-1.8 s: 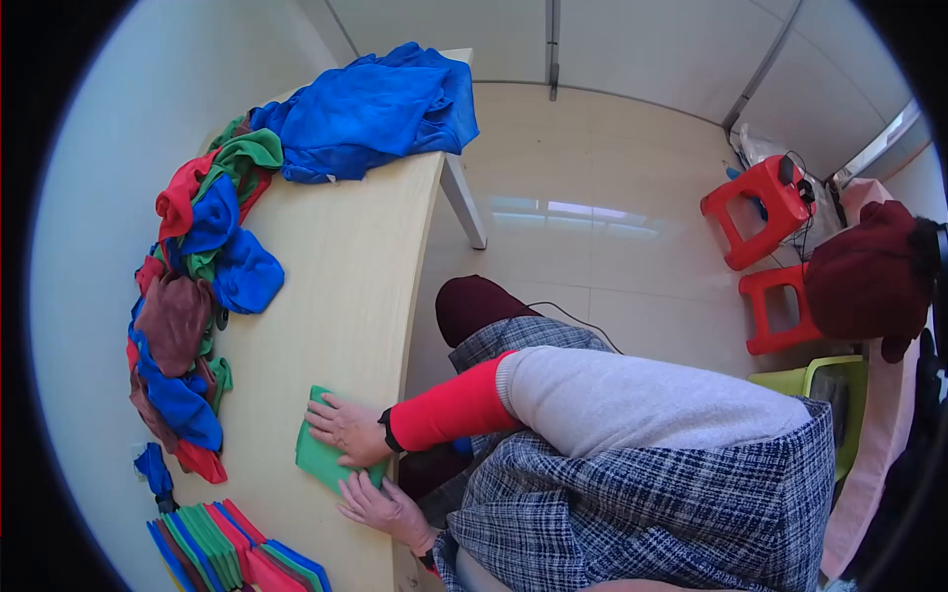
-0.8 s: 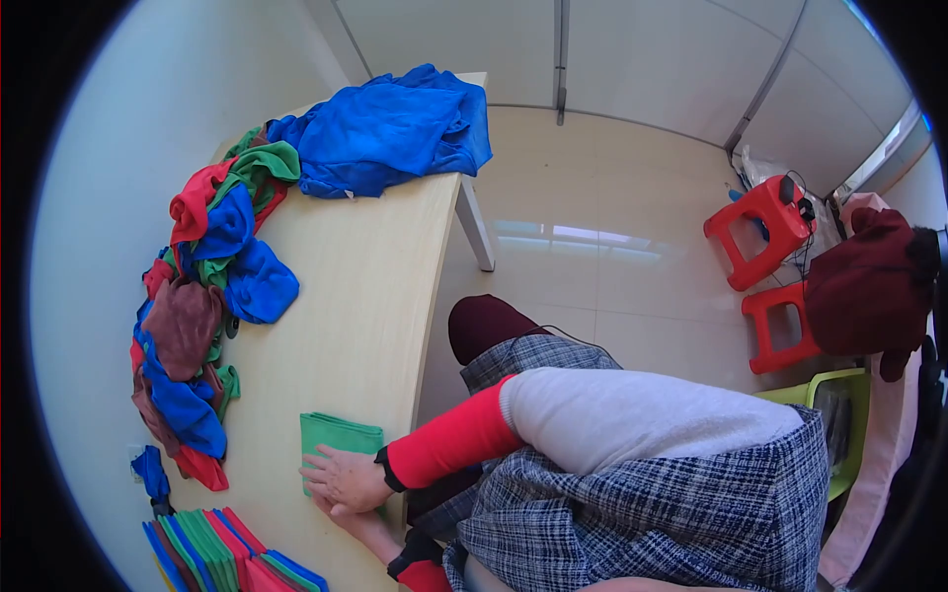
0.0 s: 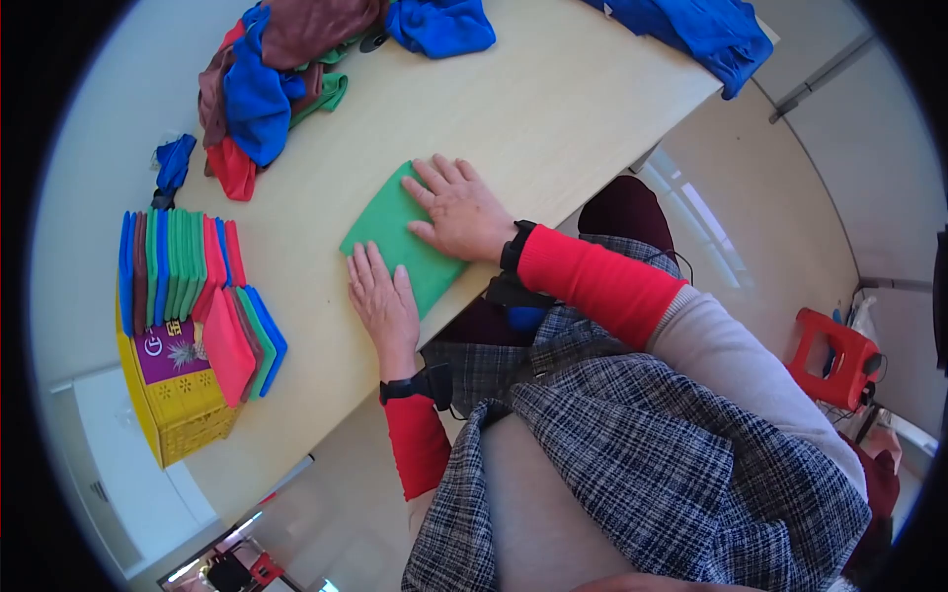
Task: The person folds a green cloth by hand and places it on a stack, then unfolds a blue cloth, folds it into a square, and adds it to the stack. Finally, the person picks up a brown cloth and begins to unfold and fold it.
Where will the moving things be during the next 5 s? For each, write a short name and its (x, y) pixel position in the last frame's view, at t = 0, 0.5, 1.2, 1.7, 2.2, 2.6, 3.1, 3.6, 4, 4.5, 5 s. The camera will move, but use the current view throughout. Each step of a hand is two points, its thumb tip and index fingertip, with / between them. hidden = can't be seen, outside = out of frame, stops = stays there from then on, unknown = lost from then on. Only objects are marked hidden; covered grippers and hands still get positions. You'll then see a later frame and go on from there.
right hand: (412, 226)/(409, 179) (383, 276)/(372, 227) (404, 245)/(394, 204) unknown

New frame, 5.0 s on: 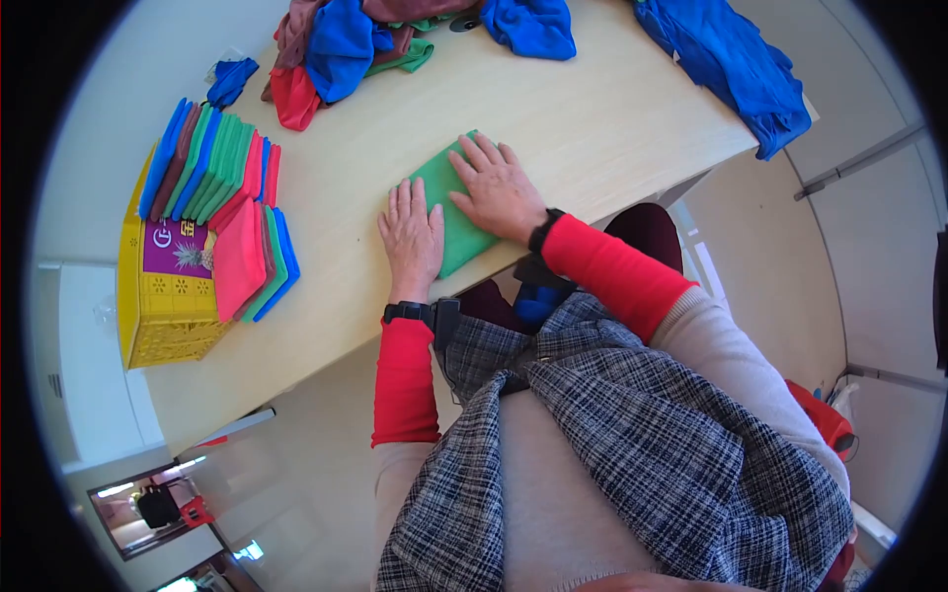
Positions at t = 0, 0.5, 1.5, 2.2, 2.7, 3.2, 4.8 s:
left hand: (435, 209)/(413, 182) (453, 255)/(425, 234) (469, 193)/(439, 166) (462, 195)/(428, 171) (458, 197)/(435, 170) (450, 196)/(429, 171) unknown
right hand: (454, 196)/(457, 157) (469, 203)/(471, 178) (461, 202)/(464, 157) (492, 204)/(494, 162) (460, 219)/(469, 174) (463, 220)/(468, 175) unknown

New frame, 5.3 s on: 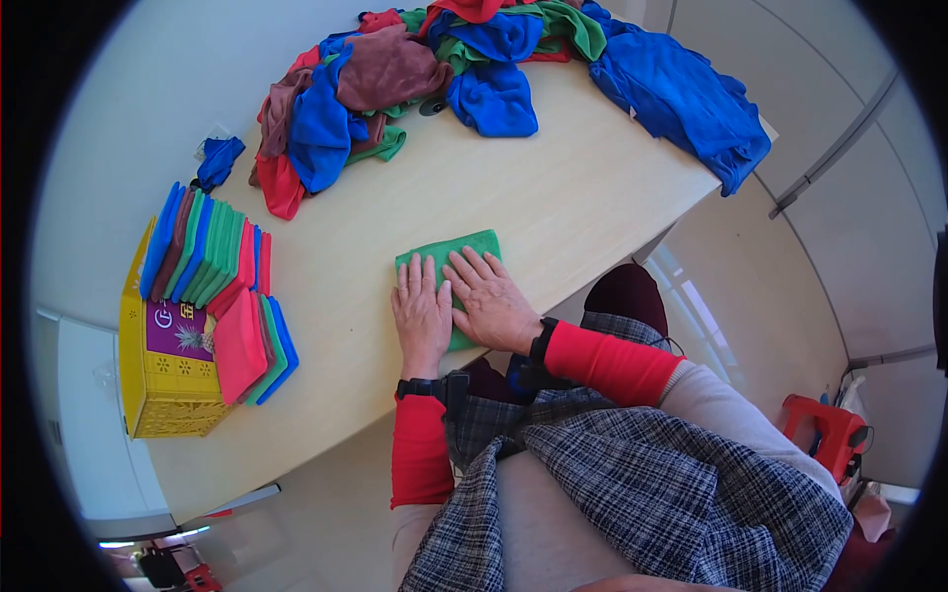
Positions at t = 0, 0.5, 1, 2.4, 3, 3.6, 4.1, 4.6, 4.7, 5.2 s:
folded green cloth: (450, 284) (451, 285) (450, 285) (445, 291) (442, 300) (449, 317) (456, 305) stops

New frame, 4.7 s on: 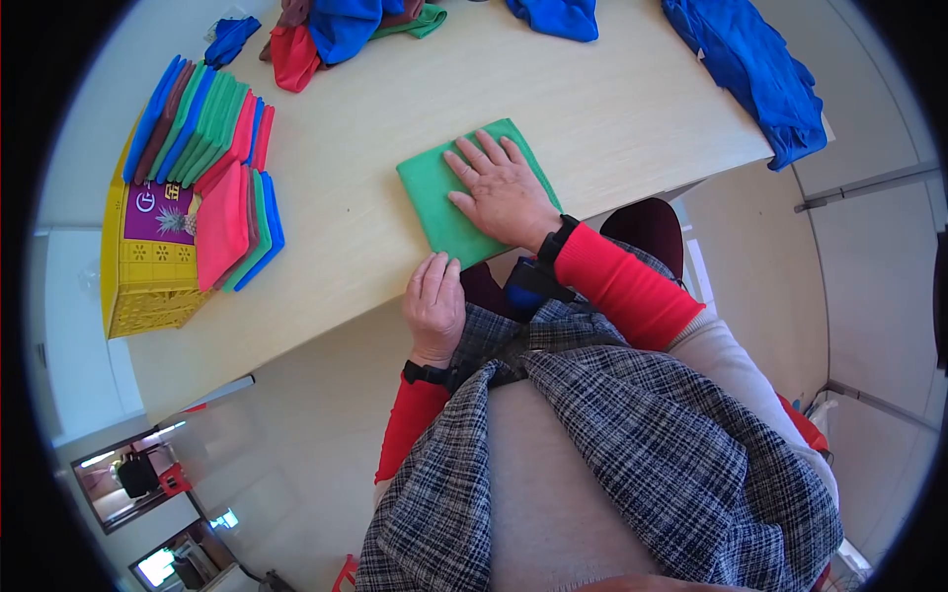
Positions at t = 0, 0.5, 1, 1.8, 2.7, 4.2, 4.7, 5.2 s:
folded green cloth: (478, 192) (477, 190) (472, 186) (483, 191) (479, 189) (468, 193) (452, 232) (406, 311)
left hand: (452, 276)/(454, 262) (478, 192)/(451, 164) (486, 207)/(445, 167) (473, 216)/(444, 177) unknown

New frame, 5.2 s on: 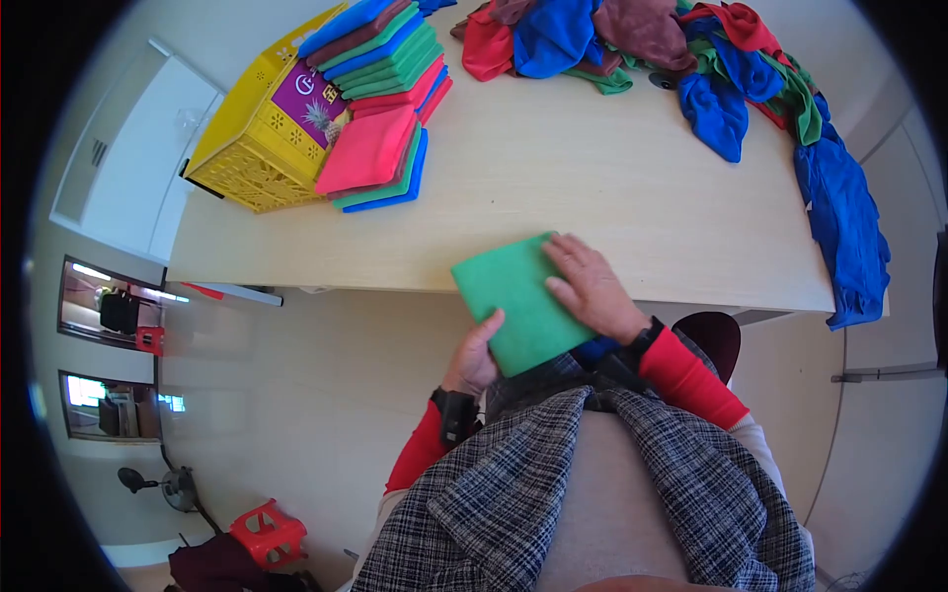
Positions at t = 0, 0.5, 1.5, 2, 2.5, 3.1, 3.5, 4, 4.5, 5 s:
folded green cloth: (529, 302) (340, 127) (361, 137) stops
blue cloth: (714, 112) (714, 112) (714, 112) (714, 112) (714, 112) (714, 112) (714, 112) (720, 112) (712, 126) (664, 245)
left hand: (492, 306)/(510, 295) (314, 138)/(333, 124) (336, 149)/(351, 146) (351, 169)/(356, 185) (392, 176)/(377, 134) (389, 165)/(373, 137) (474, 221)/(473, 185) (553, 262)/(555, 236) (555, 262)/(554, 235) (566, 273)/(566, 261)
right hand: (553, 287)/(551, 247) (624, 262)/(630, 232) (624, 262)/(633, 230) unknown

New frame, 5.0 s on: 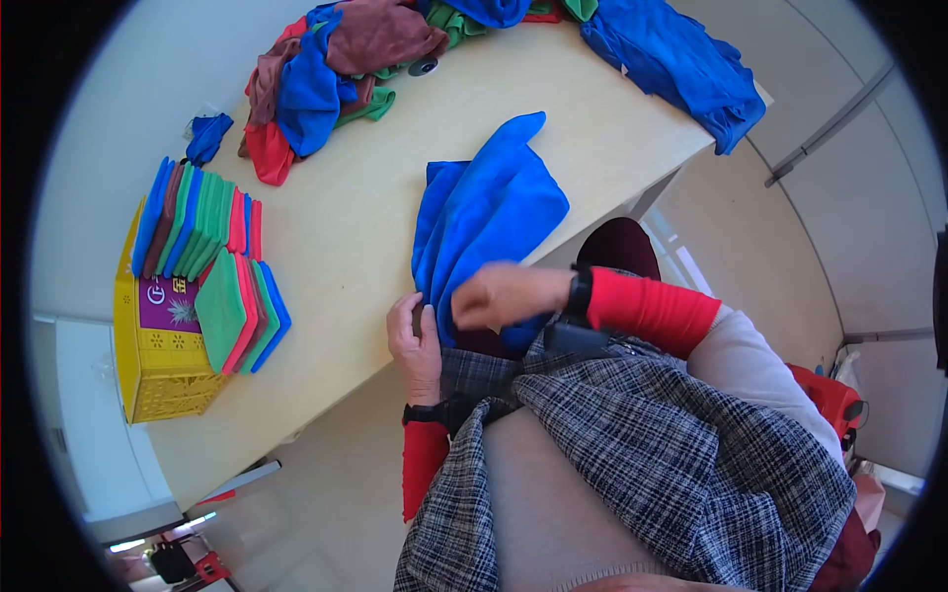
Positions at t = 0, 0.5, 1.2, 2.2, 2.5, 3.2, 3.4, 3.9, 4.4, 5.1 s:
blue cloth: (486, 222) (485, 219) (435, 122) (446, 224) (444, 219) (362, 220) (356, 225) (422, 261) (424, 255) (425, 249)
left hand: (423, 309)/(418, 299) (426, 179)/(419, 158) (273, 135)/(264, 141) (463, 299)/(460, 282) (413, 267)/(410, 259) (217, 204)/(223, 188) (176, 224)/(183, 198) (280, 244)/(285, 229) (291, 247)/(292, 234) (296, 264)/(292, 255)
right hand: (467, 328)/(470, 324) (526, 126)/(522, 117) (554, 27)/(556, 12) (475, 297)/(464, 285) (502, 236)/(494, 223) (503, 160)/(502, 147) (512, 157)/(497, 142) (506, 216)/(499, 211) (528, 203)/(530, 202) (543, 165)/(518, 143)

